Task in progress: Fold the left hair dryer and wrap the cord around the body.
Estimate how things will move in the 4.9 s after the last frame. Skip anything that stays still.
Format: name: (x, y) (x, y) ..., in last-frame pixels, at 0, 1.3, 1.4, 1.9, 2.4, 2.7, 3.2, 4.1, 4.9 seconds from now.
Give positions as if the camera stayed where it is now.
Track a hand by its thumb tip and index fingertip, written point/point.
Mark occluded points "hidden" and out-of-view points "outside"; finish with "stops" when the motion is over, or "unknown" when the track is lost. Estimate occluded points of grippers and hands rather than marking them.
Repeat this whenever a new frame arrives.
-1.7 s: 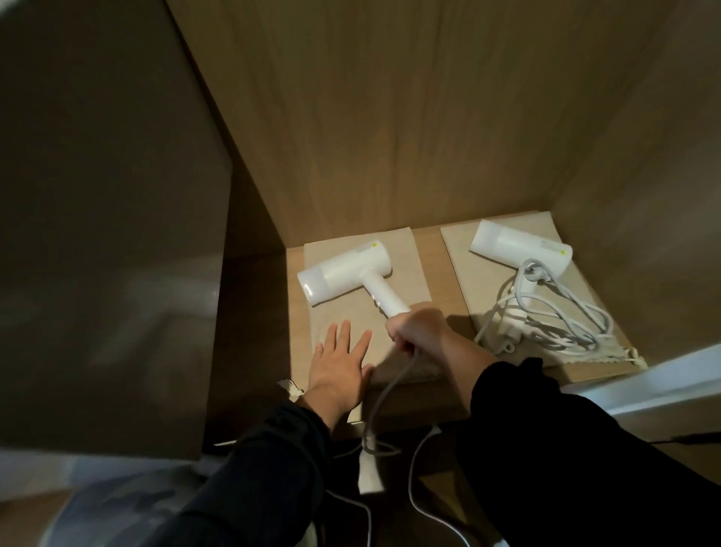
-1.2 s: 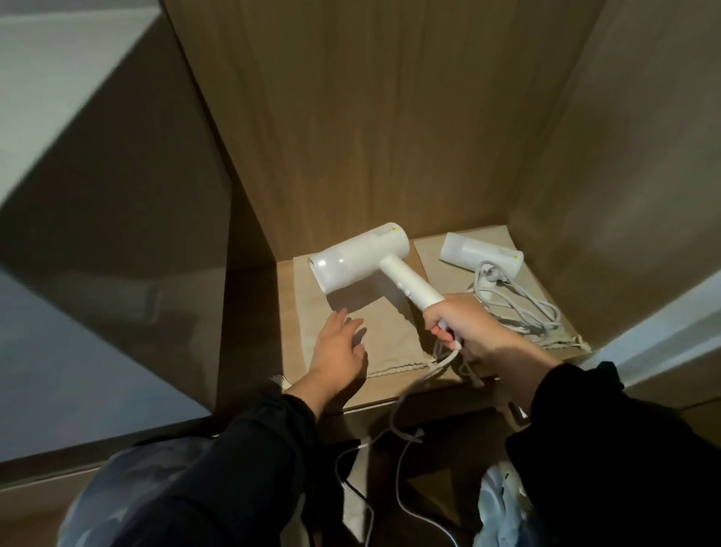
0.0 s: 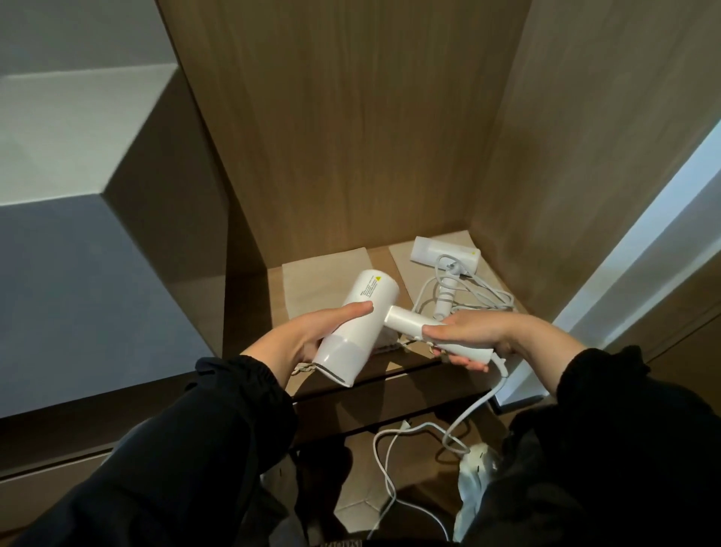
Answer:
white folding hair dryer with cord: (367, 321) (373, 306) (372, 303) (372, 304) (381, 303) (384, 283) (378, 288) (397, 312) (406, 353)
left hand: (377, 307)/(371, 329) (378, 288)/(374, 292) (377, 278)/(375, 287) (375, 277)/(371, 289) (386, 278)/(373, 288) (392, 283)/(366, 281) (389, 287)/(363, 286) (390, 287)/(343, 257) (395, 329)/(385, 321)
right hand: (417, 331)/(436, 352) (411, 287)/(417, 328) (411, 282)/(416, 323) (414, 279)/(417, 317) (423, 287)/(419, 321) (426, 294)/(417, 329) (423, 292)/(417, 328) (417, 269)/(427, 309) (393, 321)/(426, 329)

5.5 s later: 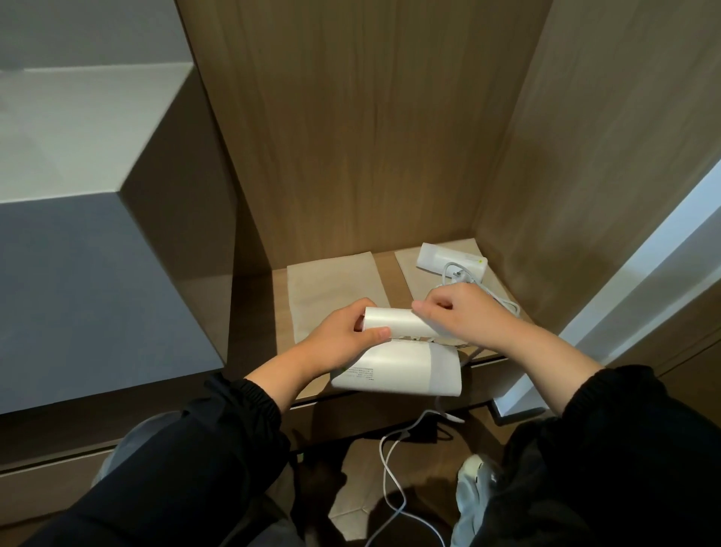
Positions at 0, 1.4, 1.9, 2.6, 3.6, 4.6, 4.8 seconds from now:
white folding hair dryer with cord: (402, 358) (385, 314) (388, 325) (409, 397) (404, 404) (426, 407) (421, 395)
left hand: (390, 328)/(382, 325) (351, 296)/(348, 310) (364, 305)/(347, 308) (402, 363)/(390, 359) (393, 365)/(391, 367) (416, 361)/(421, 362) (405, 348)/(412, 352)
right hand: (411, 302)/(434, 326) (397, 380)/(405, 380) (402, 362)/(411, 367) (410, 349)/(424, 346) (431, 343)/(451, 337) (410, 330)/(424, 350) (429, 330)/(439, 340)

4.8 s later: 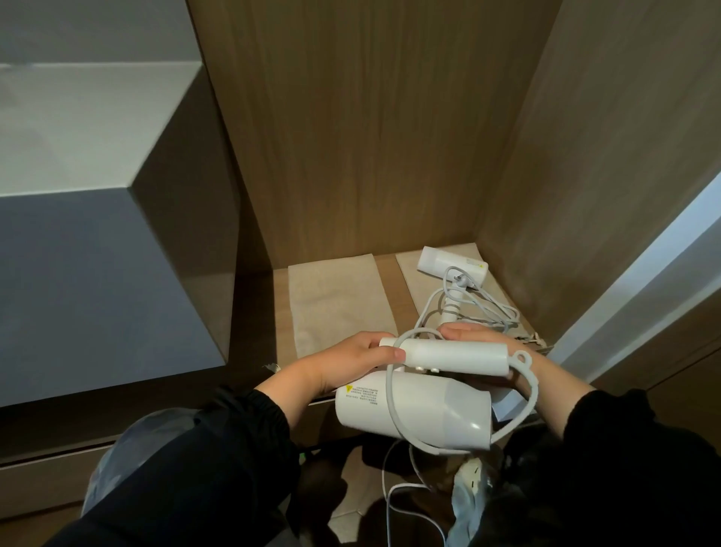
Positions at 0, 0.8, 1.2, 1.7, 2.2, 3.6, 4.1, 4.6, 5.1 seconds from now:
white folding hair dryer with cord: (421, 397) (386, 336) (386, 341) (382, 341) (387, 352) (390, 405) (397, 404) (399, 412) (404, 408)
left hand: (406, 350)/(414, 354) (360, 309)/(363, 324) (362, 311)/(356, 331) (359, 311)/(342, 333) (379, 320)/(356, 320) (394, 362)/(382, 364) (401, 360)/(380, 369) (402, 374)/(389, 374) (400, 371)/(394, 367)
right hand: (430, 333)/(440, 343) (412, 364)/(417, 386) (420, 380)/(430, 387) (423, 377)/(437, 383) (415, 397)/(435, 397) (412, 339)/(419, 343) (398, 338)/(423, 341) (402, 352)/(435, 349) (447, 363)/(442, 365)

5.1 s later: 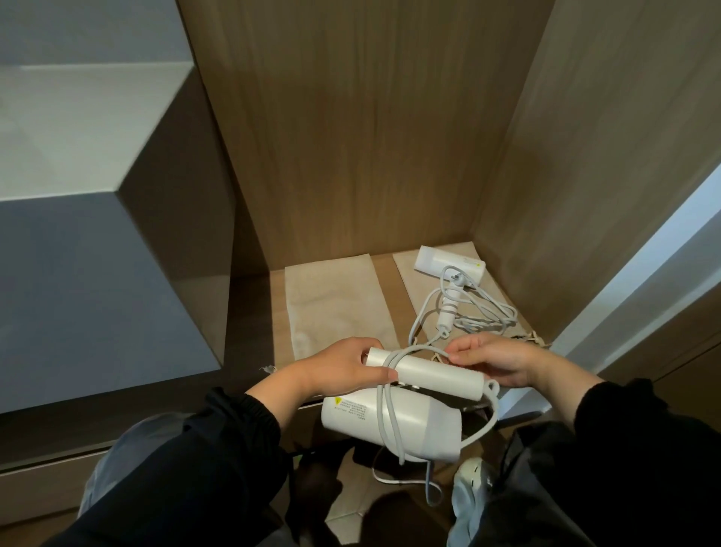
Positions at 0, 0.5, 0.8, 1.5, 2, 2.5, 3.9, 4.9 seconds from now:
white folding hair dryer with cord: (401, 409) (395, 371) (381, 348) (379, 353) (379, 354) (385, 351) (381, 389) (400, 405)
left hand: (397, 372)/(391, 368) (376, 338)/(377, 347) (356, 320)/(361, 336) (359, 321)/(347, 338) (363, 319)/(345, 337) (374, 320)/(350, 326) (385, 363)/(362, 350) (395, 371)/(381, 369)
right hand: (445, 363)/(440, 366) (424, 375)/(416, 379) (420, 371)/(412, 386) (419, 386)/(428, 398) (431, 387)/(428, 396) (422, 387)/(439, 393) (405, 359)/(444, 350) (399, 331)/(412, 326)

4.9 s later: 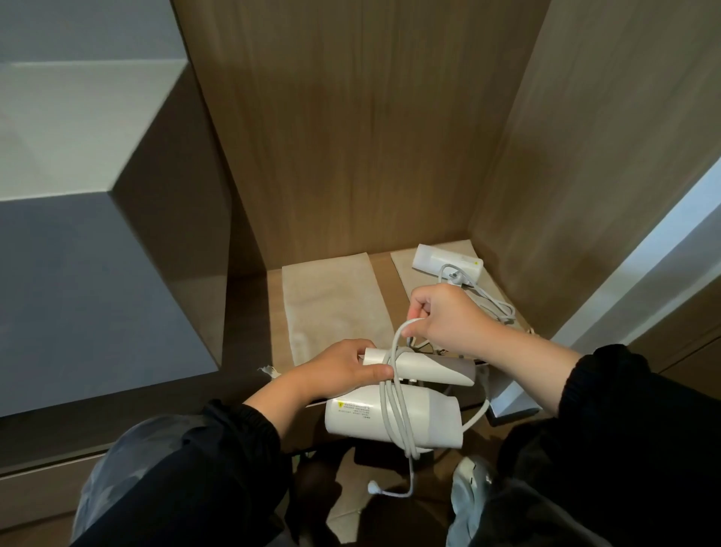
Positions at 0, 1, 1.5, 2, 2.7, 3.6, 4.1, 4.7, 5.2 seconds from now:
white folding hair dryer with cord: (400, 404) (404, 401) (400, 402) (399, 394) (413, 384) (413, 379) (417, 371) (419, 364) (415, 361)
left hand: (395, 370)/(380, 368) (399, 367)/(384, 366) (397, 364)/(382, 365) (403, 366)/(386, 347) (405, 378)/(395, 350) (412, 365)/(394, 347) (412, 366)/(394, 344) (413, 355)/(397, 331) (410, 348)/(398, 330)
right hand: (398, 330)/(411, 325) (416, 339)/(423, 341) (403, 342)/(406, 352) (408, 374)/(403, 360) (419, 374)/(415, 356) (420, 376)/(407, 352) (435, 351)/(426, 340) (460, 338)/(451, 339) (454, 336)/(436, 325)

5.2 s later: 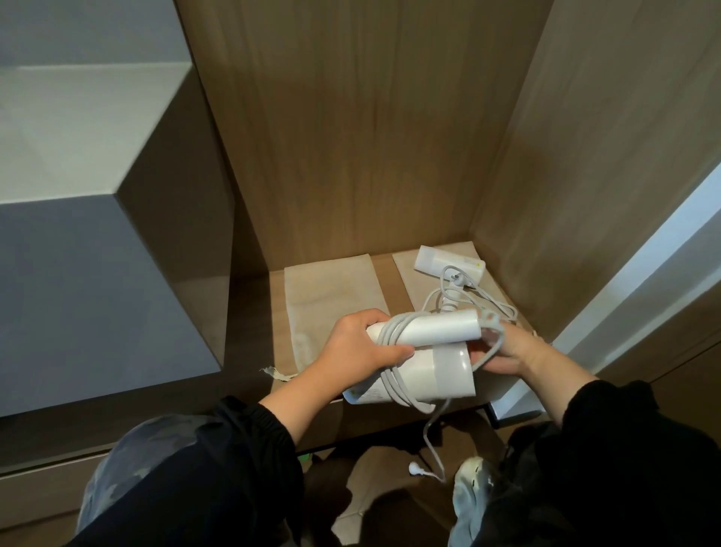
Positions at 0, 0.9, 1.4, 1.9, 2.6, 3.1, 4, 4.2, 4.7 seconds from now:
white folding hair dryer with cord: (417, 363) (384, 343) (383, 340) (377, 347) (394, 393) (394, 404) (404, 371) (403, 369) (400, 378)
left hand: (411, 350)/(399, 332) (371, 318)/(362, 331) (368, 316)/(359, 330) (367, 328)/(350, 328) (400, 372)/(371, 364) (406, 380)/(392, 368) (384, 352)/(373, 337) (381, 349)/(369, 335) (379, 353)/(369, 341)
right hand: (455, 338)/(438, 327) (431, 361)/(433, 372) (441, 367)/(436, 372) (414, 384)/(427, 391) (426, 367)/(411, 352) (416, 382)/(431, 380) (427, 357)/(439, 365) (428, 348)/(437, 347) (403, 342)/(417, 344)

